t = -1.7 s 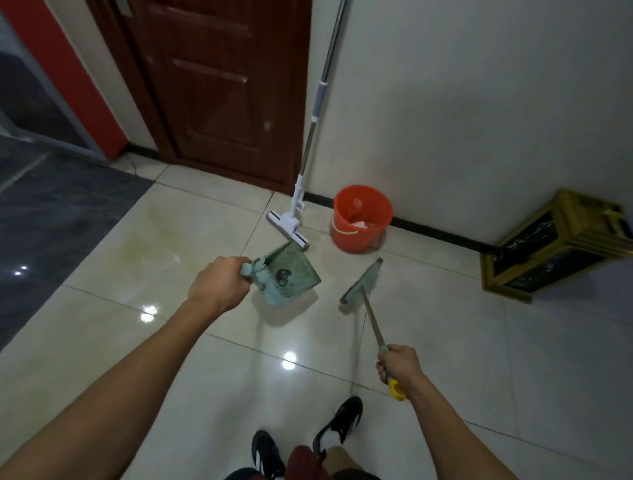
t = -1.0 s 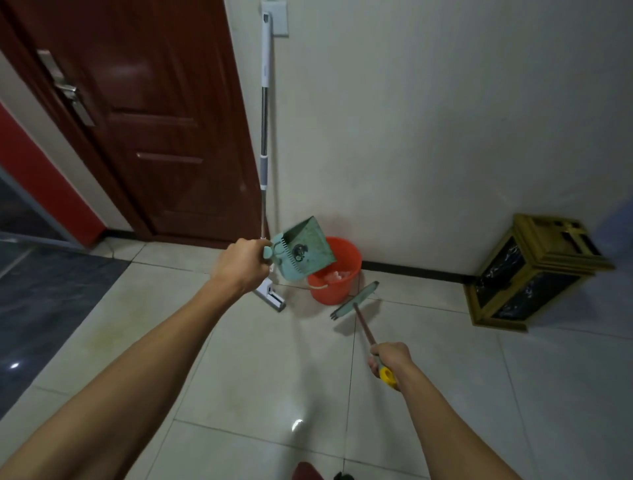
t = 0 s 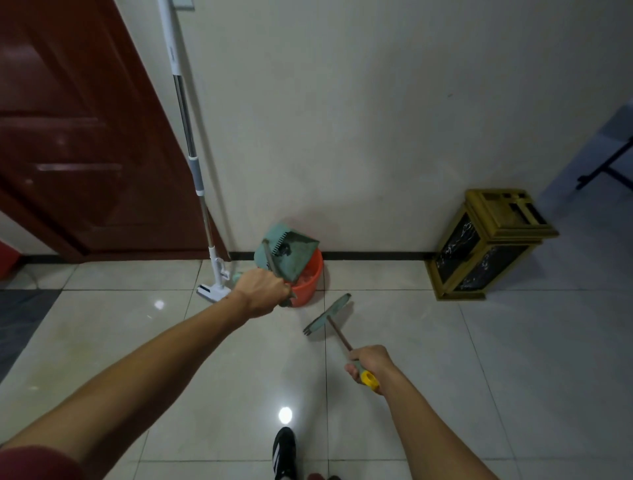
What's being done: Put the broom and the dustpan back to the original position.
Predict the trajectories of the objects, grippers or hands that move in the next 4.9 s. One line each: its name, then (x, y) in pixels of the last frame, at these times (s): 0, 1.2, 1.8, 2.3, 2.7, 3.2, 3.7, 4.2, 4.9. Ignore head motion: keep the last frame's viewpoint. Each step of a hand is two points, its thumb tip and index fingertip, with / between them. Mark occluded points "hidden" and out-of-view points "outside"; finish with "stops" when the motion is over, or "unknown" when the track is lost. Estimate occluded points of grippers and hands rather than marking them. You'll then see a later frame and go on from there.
green long-handled dustpan: (287, 253) (355, 244) (365, 279) (357, 271) (353, 275) stops
green broom with yellow handle tip: (340, 335) (415, 303) (430, 265) (424, 228) (405, 222) (396, 223) (393, 223) (388, 237) (380, 238)
left hand: (275, 298)/(278, 293) (346, 247)/(353, 239) (372, 235)/(377, 233) (374, 224)/(378, 224) (363, 233)/(369, 229) (378, 260)/(380, 247) (383, 273)/(389, 253) (381, 269)/(393, 260) (379, 250)/(381, 239)
right hand: (352, 360)/(352, 360) (426, 335)/(421, 339) (441, 293)/(442, 297) (435, 248)/(436, 253) (413, 234)/(413, 240) (396, 239)/(398, 242) (398, 251)/(401, 250) (402, 241)/(398, 248) (418, 258)/(418, 262)

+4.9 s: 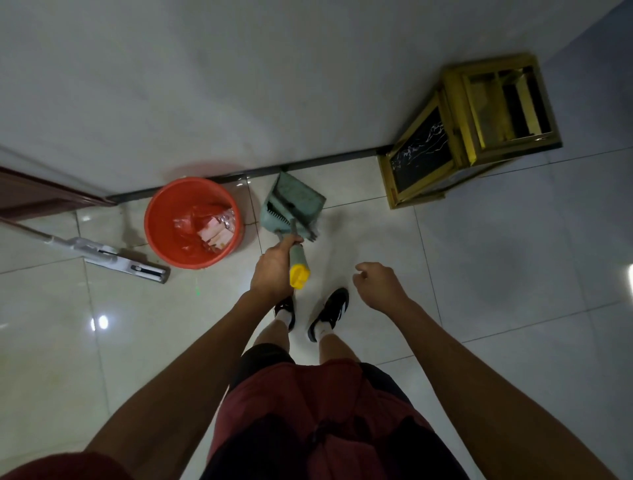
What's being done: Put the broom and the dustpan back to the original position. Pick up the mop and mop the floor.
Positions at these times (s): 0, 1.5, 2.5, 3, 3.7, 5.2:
green broom with yellow handle tip: (296, 245) (247, 201) stops
white sponge mop with metal pole: (35, 234) (35, 234) (35, 234) (35, 234) outside outside
left hand: (296, 269)/(300, 241) (233, 220)/(236, 209) outside outside outside (36, 473)/(47, 455)
right hand: (357, 274)/(358, 266) (299, 235)/(297, 223) (33, 348)/(42, 333) outside outside outside

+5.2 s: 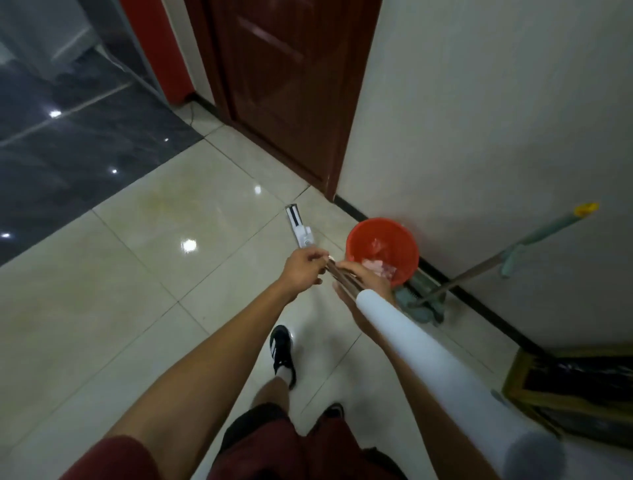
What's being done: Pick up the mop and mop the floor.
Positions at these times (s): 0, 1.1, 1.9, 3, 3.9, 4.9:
white sponge mop with metal pole: (333, 269) (308, 364) (313, 361) (88, 445) outside outside
left hand: (324, 259)/(330, 258) (304, 371)/(291, 358) (326, 370)/(320, 369) (101, 446)/(101, 448) outside outside
right hand: (340, 284)/(333, 267) (324, 419)/(317, 397) (332, 435)/(335, 429) outside outside outside

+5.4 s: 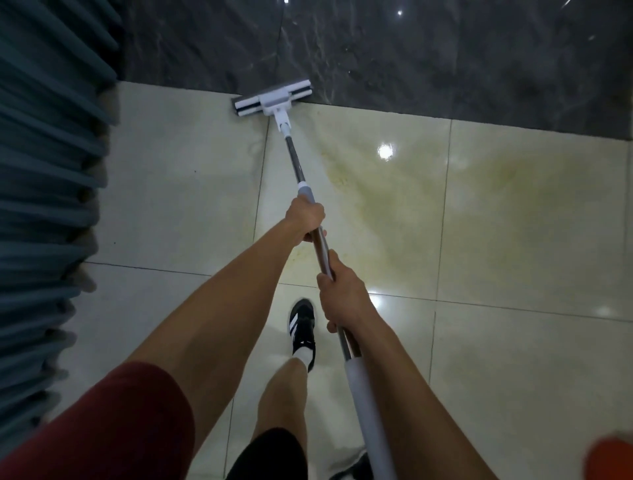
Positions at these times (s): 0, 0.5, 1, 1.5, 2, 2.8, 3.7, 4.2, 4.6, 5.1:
white sponge mop with metal pole: (309, 201) (392, 354) (411, 378) (378, 235) (357, 132) (412, 310) (456, 371) (479, 194) (488, 174) (485, 309)
left hand: (321, 212)/(317, 213) (396, 355)/(389, 352) (417, 386)/(404, 369) (389, 253)/(376, 243) (365, 143)/(359, 148) (409, 314)/(403, 307) (445, 373)/(442, 366) (471, 210)/(461, 209) (478, 192)/(472, 193) (475, 322)/(465, 313)
right hand: (324, 273)/(327, 249) (415, 464)/(411, 426) outside/(438, 456) (391, 315)/(392, 289) (366, 183)/(359, 169) (415, 407)/(410, 379) outside/(464, 446) (480, 255)/(481, 238) (487, 235)/(481, 223) (474, 394)/(477, 368)

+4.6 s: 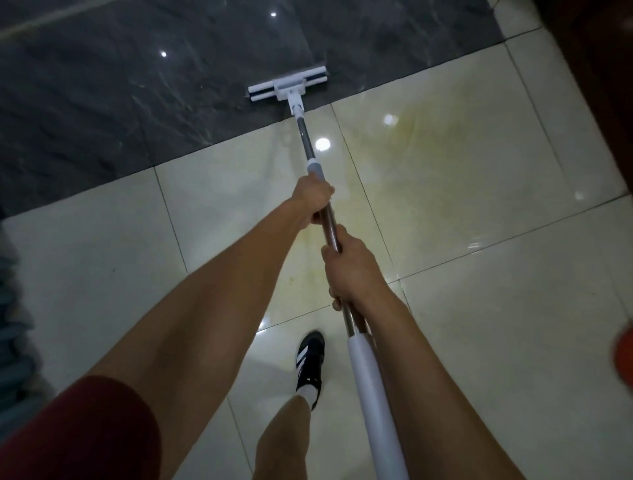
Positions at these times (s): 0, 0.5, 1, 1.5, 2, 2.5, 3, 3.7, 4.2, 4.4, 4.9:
white sponge mop with metal pole: (316, 175) (372, 316) outside (443, 399) (429, 248) (490, 124) (527, 72) (477, 221) (455, 367) (445, 443) outside
left hand: (331, 190)/(327, 193) (382, 326)/(374, 318) outside/(439, 470) (436, 399)/(430, 389) (430, 269)/(413, 248) (483, 149)/(478, 151) (517, 96)/(501, 105) (474, 243)/(460, 239) (447, 374)/(440, 365) (440, 445)/(429, 420) outside
right hand: (329, 246)/(326, 231) (379, 426)/(382, 388) outside outside (428, 336)/(429, 307) (507, 184)/(497, 169) (554, 120)/(537, 117) (475, 298)/(467, 286) (436, 473)/(433, 442) outside outside

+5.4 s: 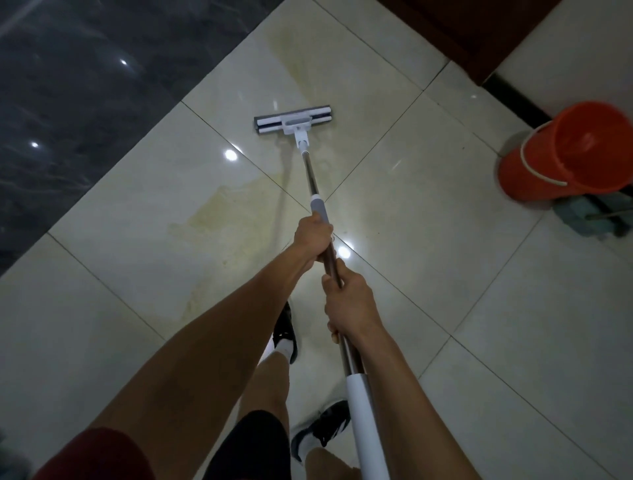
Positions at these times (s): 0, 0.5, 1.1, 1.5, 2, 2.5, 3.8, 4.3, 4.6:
white sponge mop with metal pole: (319, 211) (309, 82) outside outside (362, 55) (386, 157) (419, 117) outside outside
left hand: (326, 224)/(328, 234) (319, 107)/(317, 115) outside outside (370, 82)/(365, 92) (392, 179)/(386, 188) (423, 138)/(417, 147) (418, 17)/(412, 26) outside
right hand: (328, 274)/(325, 260) (317, 124)/(313, 112) outside outside (379, 90)/(372, 89) (406, 211)/(398, 202) (444, 158)/(432, 152) (440, 11)/(427, 13) outside

